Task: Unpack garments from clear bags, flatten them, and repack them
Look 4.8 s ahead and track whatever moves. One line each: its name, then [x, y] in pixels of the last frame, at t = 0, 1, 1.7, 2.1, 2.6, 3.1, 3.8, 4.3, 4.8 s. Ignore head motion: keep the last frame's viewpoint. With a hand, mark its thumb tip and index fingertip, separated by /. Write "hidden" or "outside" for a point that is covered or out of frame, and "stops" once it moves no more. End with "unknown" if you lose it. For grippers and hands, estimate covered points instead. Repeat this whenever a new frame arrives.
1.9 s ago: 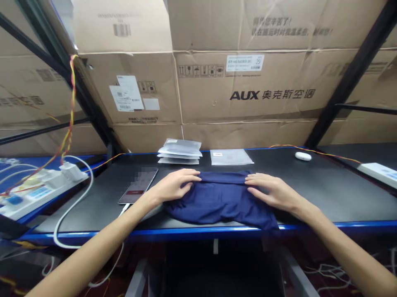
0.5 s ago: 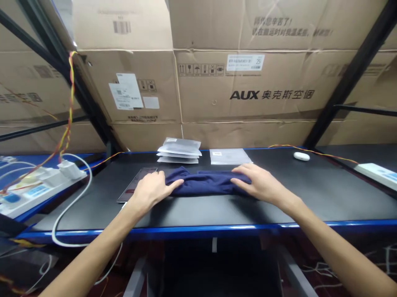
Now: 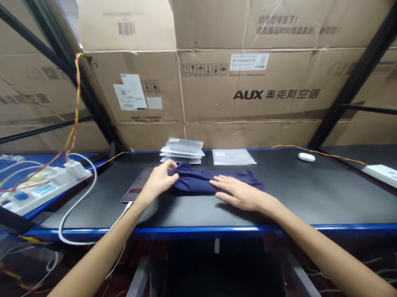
navy blue garment: [212, 181] [230, 183] [219, 179] [233, 183] [226, 183] [239, 182] [236, 179] [234, 178] [225, 175]
clear plastic bag with white label: [233, 157] [233, 157] [233, 157] [233, 157] [233, 157] [233, 157] [226, 159] stops
left hand: [176, 174]/[177, 170] [221, 183]/[223, 176] [202, 167]/[197, 160] [235, 202]/[238, 183] [208, 186]/[208, 173] [217, 172]/[225, 161] [210, 168]/[212, 166] [211, 168]/[218, 166] [214, 166]/[219, 161]
right hand: [218, 196]/[211, 182] [244, 187]/[237, 176] [247, 184]/[240, 171] [253, 186]/[246, 176] [231, 187]/[222, 175] [241, 182]/[233, 174] [242, 189]/[231, 176] [239, 190]/[227, 175] [230, 181]/[218, 174]

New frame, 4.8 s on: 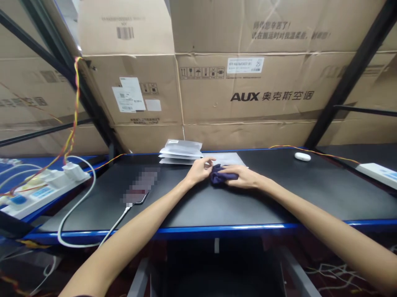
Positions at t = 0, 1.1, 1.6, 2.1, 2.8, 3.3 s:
navy blue garment: [223, 175] [221, 168] [226, 161] hidden hidden hidden
left hand: [213, 167]/[217, 162] [209, 166]/[215, 165] [208, 168]/[215, 167] [205, 167]/[210, 168] [200, 167]/[203, 167] [214, 169]/[222, 165]
right hand: [228, 182]/[217, 174] [221, 174]/[215, 167] [218, 167]/[217, 164] [220, 170]/[214, 161] [239, 171]/[230, 164] [238, 172]/[229, 169]

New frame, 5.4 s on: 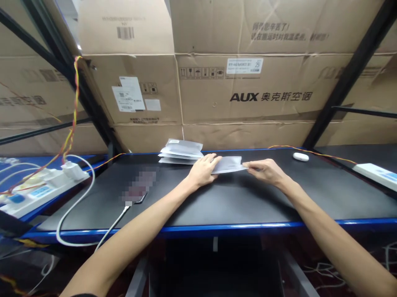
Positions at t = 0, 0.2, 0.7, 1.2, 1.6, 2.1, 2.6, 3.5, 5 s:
clear plastic bag with white label: [225, 164] [224, 164] [184, 143] [182, 142] [178, 143] stops
left hand: [215, 173]/[220, 159] [215, 172]/[222, 162] [180, 146]/[187, 139] [187, 152]/[186, 141] [183, 151]/[181, 141] [202, 157]/[201, 147] [209, 184]/[208, 171] unknown
right hand: [248, 168]/[243, 168] [247, 166]/[242, 164] [240, 172]/[236, 170] [239, 175]/[236, 174] [238, 175]/[234, 175] [230, 181]/[225, 173] [221, 186]/[216, 170] [220, 184]/[215, 169] unknown

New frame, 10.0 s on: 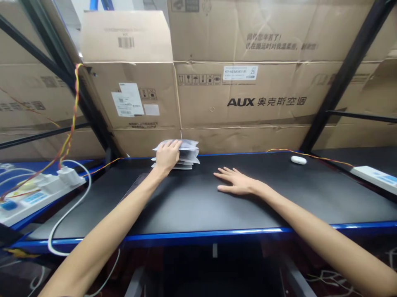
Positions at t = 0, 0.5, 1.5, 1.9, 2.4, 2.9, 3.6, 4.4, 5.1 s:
navy blue garment: hidden hidden hidden hidden hidden hidden [213, 176] [220, 196] [219, 191]
clear plastic bag with white label: [177, 147] [217, 177] [225, 176] [224, 175] [214, 173] [211, 173] [212, 173] [218, 171] [230, 158]
left hand: [178, 150]/[183, 142] [212, 187]/[221, 178] [200, 187]/[200, 188] [200, 187]/[200, 189] [187, 180]/[190, 183] [210, 192]/[219, 188] [207, 182]/[213, 178] [207, 196]/[214, 194] [206, 193]/[213, 191]
right hand: [219, 190]/[214, 174] [237, 171]/[233, 166] [209, 193]/[206, 192] [214, 188]/[212, 189] [242, 183]/[240, 187] [237, 184]/[237, 187] [235, 186]/[233, 190] [232, 186]/[226, 179] [233, 168]/[233, 166]

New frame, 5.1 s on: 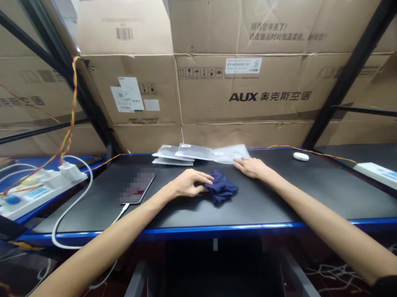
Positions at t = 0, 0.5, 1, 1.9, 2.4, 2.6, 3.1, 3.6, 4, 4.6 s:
navy blue garment: [220, 186] [218, 182] [217, 179] [221, 180] [220, 179] [218, 179] [218, 179] [218, 182] [220, 193] [218, 199]
left hand: [207, 189]/[214, 187] [199, 185]/[213, 183] [219, 187]/[216, 185] [207, 179]/[205, 173] [191, 164]/[195, 160] [178, 175]/[180, 177] [191, 176]/[191, 175] [183, 198]/[186, 196] [197, 178]/[199, 178] [199, 167]/[202, 166]
right hand: [234, 164]/[234, 162] [237, 163]/[235, 158] [227, 185]/[218, 175] [237, 181]/[231, 171] [241, 184]/[235, 175] [245, 183]/[239, 175] [245, 182]/[242, 179] [260, 194]/[255, 194] [249, 178]/[245, 178] [243, 170]/[241, 171]

